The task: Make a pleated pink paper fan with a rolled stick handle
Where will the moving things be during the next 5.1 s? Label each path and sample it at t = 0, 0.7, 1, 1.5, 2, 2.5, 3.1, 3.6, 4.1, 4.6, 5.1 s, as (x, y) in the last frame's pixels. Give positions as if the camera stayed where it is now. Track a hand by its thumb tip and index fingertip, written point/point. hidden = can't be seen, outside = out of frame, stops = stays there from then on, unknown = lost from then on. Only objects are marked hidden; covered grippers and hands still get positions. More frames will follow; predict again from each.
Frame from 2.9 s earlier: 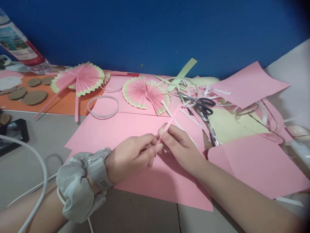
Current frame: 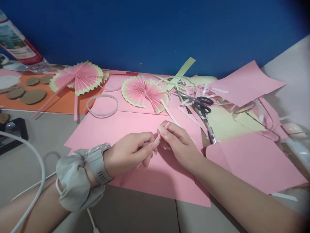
rolled pink paper stick: (147, 152) (143, 160) (142, 160) (139, 166) (136, 171) (134, 169) (133, 172) (135, 170) (134, 166) (136, 162) (153, 144)
left hand: (160, 141)/(152, 155) (161, 140)/(154, 155) (161, 143)/(153, 159) (163, 144)/(156, 156) (159, 148)/(153, 161) (160, 145)/(151, 156) (159, 145)/(150, 157) (158, 146)/(152, 158) (158, 138)/(150, 151) (161, 144)/(152, 155) (160, 143)/(153, 156)
right hand: (159, 128)/(165, 141) (159, 127)/(163, 143) (161, 127)/(166, 143) (158, 128)/(162, 141) (154, 136)/(159, 150) (155, 132)/(160, 145) (153, 134)/(158, 147) (158, 135)/(159, 149) (162, 132)/(156, 148) (156, 133)/(162, 150) (159, 127)/(167, 144)

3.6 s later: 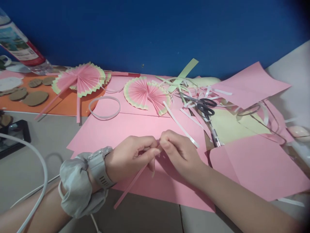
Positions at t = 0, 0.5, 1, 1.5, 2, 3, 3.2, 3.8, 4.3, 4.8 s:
rolled pink paper stick: (139, 174) (138, 171) (140, 166) (157, 148) (158, 149) (156, 147) (158, 147) (156, 144) (160, 140) (166, 136)
left hand: (161, 149)/(156, 161) (162, 142)/(154, 155) (164, 148)/(156, 159) (164, 147)/(157, 160) (161, 147)/(158, 160) (162, 145)/(160, 158) (163, 146)/(160, 157) (162, 142)/(158, 154) stops
right hand: (162, 139)/(163, 153) (167, 137)/(159, 152) (160, 136)/(167, 154) (163, 130)/(171, 148) (165, 129)/(174, 147) (160, 136)/(165, 150) (166, 128)/(172, 145) (164, 128)/(169, 145) (165, 126)/(172, 143) (164, 127)/(170, 146)

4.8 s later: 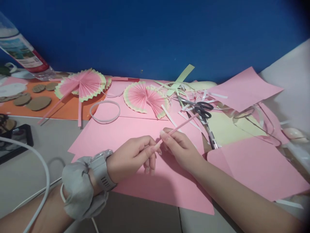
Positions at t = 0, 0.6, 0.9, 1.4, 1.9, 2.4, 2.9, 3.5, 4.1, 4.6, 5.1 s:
rolled pink paper stick: (164, 139) (171, 132) (178, 128) (180, 126) (184, 124) (183, 125) (184, 131) (181, 129) (160, 137) (148, 162) (139, 169)
left hand: (161, 144)/(158, 156) (158, 144)/(158, 155) (158, 144)/(159, 155) (159, 147)/(158, 158) (161, 148)/(156, 161) (161, 147)/(153, 163) (162, 153)/(151, 169) (160, 155)/(148, 168) (126, 155)/(113, 166) (123, 187)/(129, 179) (122, 206)/(137, 177)
right hand: (162, 131)/(168, 149) (166, 128)/(172, 146) (162, 131)/(167, 148) (166, 129)/(170, 148) (159, 136)/(162, 155) (158, 137)/(161, 154) (158, 142)/(161, 163) (179, 119)/(184, 140) (180, 119)/(184, 133) (158, 137)/(166, 144) (153, 156)/(151, 158)

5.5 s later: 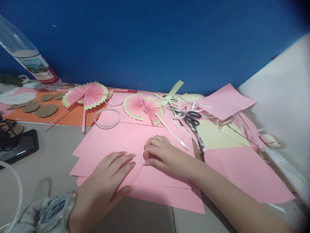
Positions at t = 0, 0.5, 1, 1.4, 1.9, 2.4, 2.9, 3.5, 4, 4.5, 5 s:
rolled pink paper stick: (140, 172) (137, 169) (141, 163) (139, 162) (139, 162) (139, 162) (139, 162) (140, 164) (141, 163) hidden hidden
left hand: (129, 184)/(136, 166) (125, 173)/(128, 178) (128, 194)/(141, 170) (135, 205)/(141, 168) (128, 210)/(141, 173) (125, 215)/(141, 175) (124, 197)/(141, 175) (125, 204)/(140, 176) (121, 219)/(139, 176) (124, 217)/(139, 176) (126, 217)/(140, 176)
right hand: (144, 163)/(149, 162) (143, 160)/(146, 162) (147, 154)/(146, 159) (143, 154)/(139, 150) (139, 159)/(136, 137) (135, 166)/(136, 137) (135, 166)/(136, 137) (141, 153)/(141, 131) (144, 144)/(144, 127) (141, 156)/(136, 136) (139, 156)/(135, 135)

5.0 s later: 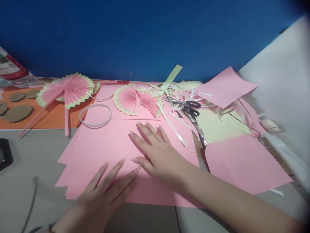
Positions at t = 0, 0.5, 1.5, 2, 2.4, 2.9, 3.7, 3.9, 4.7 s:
rolled pink paper stick: hidden hidden hidden hidden hidden (137, 177) (138, 177) (138, 177) (142, 167)
left hand: (126, 223)/(138, 177) (124, 228)/(137, 179) outside/(139, 182) outside/(140, 182) outside/(140, 183) outside/(140, 181) outside/(140, 181) outside/(140, 182) outside/(140, 183)
right hand: (135, 156)/(129, 134) (140, 148)/(137, 126) (139, 146)/(130, 130) (139, 147)/(129, 131) (144, 139)/(137, 123) (139, 154)/(125, 139) (142, 148)/(127, 134) (141, 150)/(126, 135) (140, 151)/(132, 132)

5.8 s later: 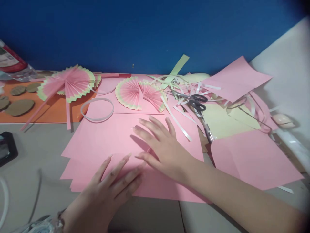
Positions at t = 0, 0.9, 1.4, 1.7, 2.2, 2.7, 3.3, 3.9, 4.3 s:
rolled pink paper stick: (145, 162) (145, 154) (142, 158) (137, 159) (138, 157) hidden hidden hidden hidden
left hand: (132, 231)/(143, 177) (136, 231)/(142, 176) (136, 232)/(142, 175) (136, 228)/(139, 168) (138, 210)/(140, 163) (137, 209)/(140, 164) (137, 205)/(139, 163) (137, 205)/(138, 162) (137, 201)/(139, 162)
right hand: (141, 147)/(134, 128) (149, 139)/(143, 120) (142, 148)/(133, 133) (141, 149)/(132, 134) (139, 151)/(132, 134) (140, 149)/(131, 133) (145, 142)/(134, 122) (145, 143)/(126, 124) (138, 143)/(127, 120)

